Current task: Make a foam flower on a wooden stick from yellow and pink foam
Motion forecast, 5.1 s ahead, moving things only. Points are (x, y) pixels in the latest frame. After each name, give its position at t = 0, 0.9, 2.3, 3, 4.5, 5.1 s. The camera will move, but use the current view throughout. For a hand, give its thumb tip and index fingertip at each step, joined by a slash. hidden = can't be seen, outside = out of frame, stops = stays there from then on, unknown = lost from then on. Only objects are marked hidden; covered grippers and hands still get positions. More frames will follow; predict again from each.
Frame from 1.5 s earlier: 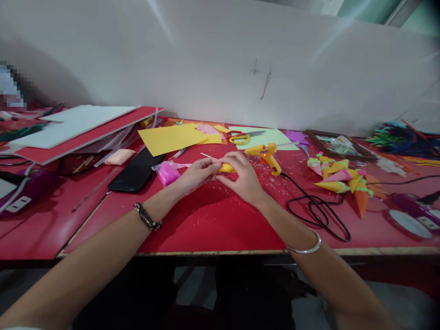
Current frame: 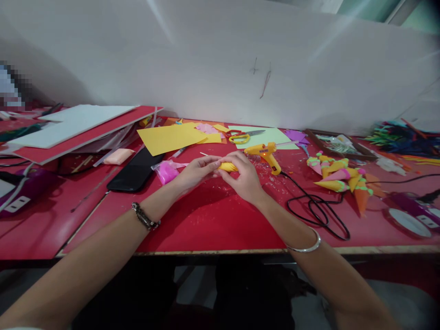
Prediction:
yellow foam swirl: (228, 167) (227, 167) (226, 169) (229, 167) (235, 161) (233, 163)
left hand: (221, 164)/(224, 163) (220, 163)/(220, 168) (219, 164)/(220, 165) (217, 165)/(220, 168) (216, 172)/(210, 171) (223, 181)/(216, 178)
right hand: (222, 170)/(219, 164) (222, 172)/(222, 165) (223, 171)/(218, 166) (224, 168)/(221, 165) (232, 160)/(231, 155) (230, 163)/(228, 159)

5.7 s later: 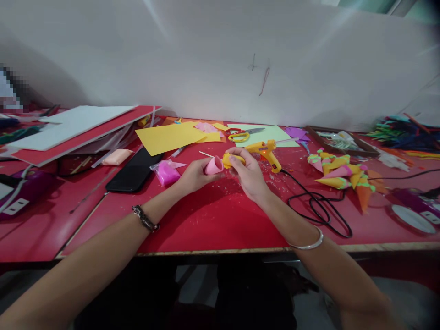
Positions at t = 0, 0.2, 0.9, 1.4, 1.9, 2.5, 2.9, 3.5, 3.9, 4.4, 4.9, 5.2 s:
yellow foam swirl: (232, 160) (231, 161) (228, 163) (229, 164) (227, 165) (225, 160) (218, 169) (221, 163) (224, 148) (225, 148) (224, 155) (225, 169)
pink paper cone: (213, 166) (216, 169) (213, 167) (214, 166) (214, 169) (213, 167) (216, 167) (220, 165) (223, 165) (223, 165) (221, 169) hidden
left hand: (223, 175)/(220, 172) (226, 177)/(222, 171) (219, 174)/(219, 169) (218, 173)/(216, 169) (220, 175)/(218, 169) (222, 174)/(225, 169) (222, 180)/(225, 172) (223, 178)/(223, 177) (227, 182)/(225, 184) (225, 184)/(224, 186) (221, 184)/(220, 188) (221, 182)/(225, 176)
right hand: (230, 157)/(228, 154) (229, 158)/(227, 154) (224, 164)/(221, 160) (226, 165)/(222, 162) (224, 166)/(224, 155) (220, 169)/(221, 152) (214, 179)/(214, 166) (217, 173)/(216, 168) (219, 169)/(216, 170) (217, 173)/(213, 168) (217, 178)/(212, 172) (216, 180)/(215, 174)

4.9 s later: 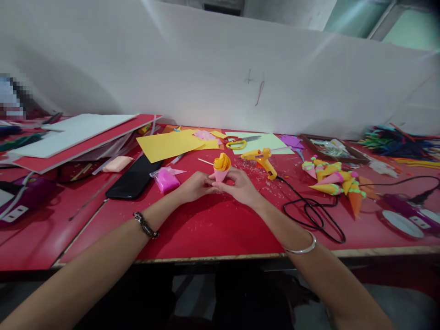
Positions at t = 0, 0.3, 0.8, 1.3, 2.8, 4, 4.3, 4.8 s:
yellow foam swirl: (222, 162) (223, 176) (209, 188) (207, 178) (204, 147) (200, 150) (208, 155) (228, 191)
pink paper cone: (219, 176) hidden hidden hidden (211, 165) (209, 169) (211, 173) (210, 172)
left hand: (219, 190)/(218, 194) (219, 189)/(223, 182) (225, 197)/(236, 179) (225, 189)/(223, 187) (219, 176)/(223, 173) (213, 167)/(209, 174) (218, 177)/(216, 178) (222, 190)/(224, 183)
right hand: (215, 185)/(210, 178) (214, 187)/(213, 181) (216, 191)/(209, 178) (211, 199)/(207, 194) (213, 186)/(214, 194) (214, 187)/(211, 194) (213, 189)/(214, 195) (217, 188)/(217, 189)

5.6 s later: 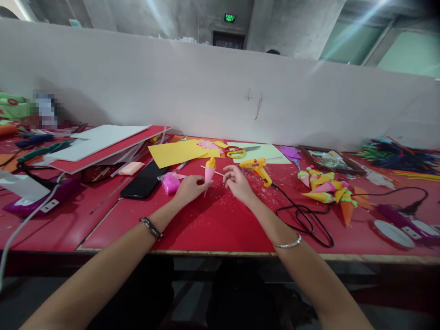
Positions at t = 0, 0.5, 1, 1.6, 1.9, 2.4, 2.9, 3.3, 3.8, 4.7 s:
yellow foam swirl: (210, 163) (217, 176) stops
pink paper cone: (208, 177) (207, 187) stops
bag of bright pink foam clay: (170, 183) hidden hidden (195, 168) (205, 178) (207, 182) (206, 185) (208, 186) (210, 188) (186, 179)
left hand: (212, 183)/(204, 190) (190, 171)/(176, 171) (189, 178)/(181, 166) (196, 174)/(196, 156) (207, 184)/(212, 166) (214, 191)/(213, 171) (215, 191)/(213, 173) (215, 192)/(215, 178) (215, 190)/(215, 179) (185, 175)/(184, 163)
right hand: (228, 182)/(224, 172) (227, 181)/(222, 174) (231, 178)/(225, 171) (226, 178)/(218, 171) (219, 180)/(211, 172) (216, 181)/(214, 177) (214, 187)/(209, 181) (212, 190)/(210, 184) (214, 189)/(211, 190) (214, 188)/(214, 195)

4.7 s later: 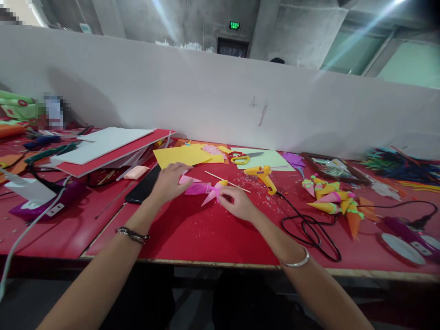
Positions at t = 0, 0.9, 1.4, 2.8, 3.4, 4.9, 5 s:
bag of bright pink foam clay: (197, 189) (197, 189) (197, 189) (197, 189) (197, 189) (200, 186) (199, 180)
small piece of pink foam clay: (218, 193) (216, 195) (221, 191) (225, 177) (217, 178) (234, 178) (234, 176)
left hand: (191, 181)/(189, 169) (215, 198)/(222, 188) (198, 177)/(198, 176) (220, 178)/(219, 186) (219, 178)/(221, 181) (206, 188)/(208, 184) (203, 182)/(204, 179)
right hand: (220, 196)/(220, 203) (220, 202)/(212, 198) (221, 195)/(221, 198) (223, 181)/(222, 182) (220, 185)/(215, 179) (228, 176)/(228, 179) (229, 176)/(229, 174)

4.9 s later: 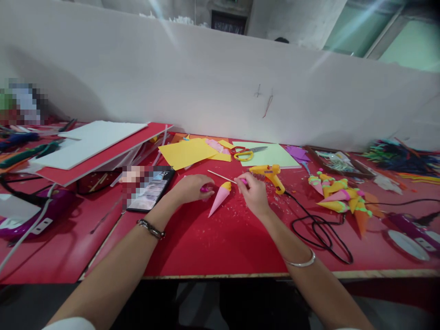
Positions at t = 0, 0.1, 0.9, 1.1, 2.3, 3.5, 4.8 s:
pink paper cone: (219, 199) (219, 199) (219, 199) (219, 202) (221, 188) stops
bag of bright pink foam clay: (206, 190) (204, 183) (186, 188) stops
left hand: (212, 191)/(213, 186) (208, 184)/(208, 181) (211, 179)/(222, 177) (224, 186)/(225, 178) (226, 188)/(226, 175) (228, 192)/(226, 181) (230, 191)/(225, 176)
right hand: (237, 180)/(236, 181) (238, 179)/(237, 177) (239, 180)/(230, 173) (232, 184)/(229, 182) (242, 178)/(236, 173) (240, 179)/(234, 172) (240, 181)/(237, 175)

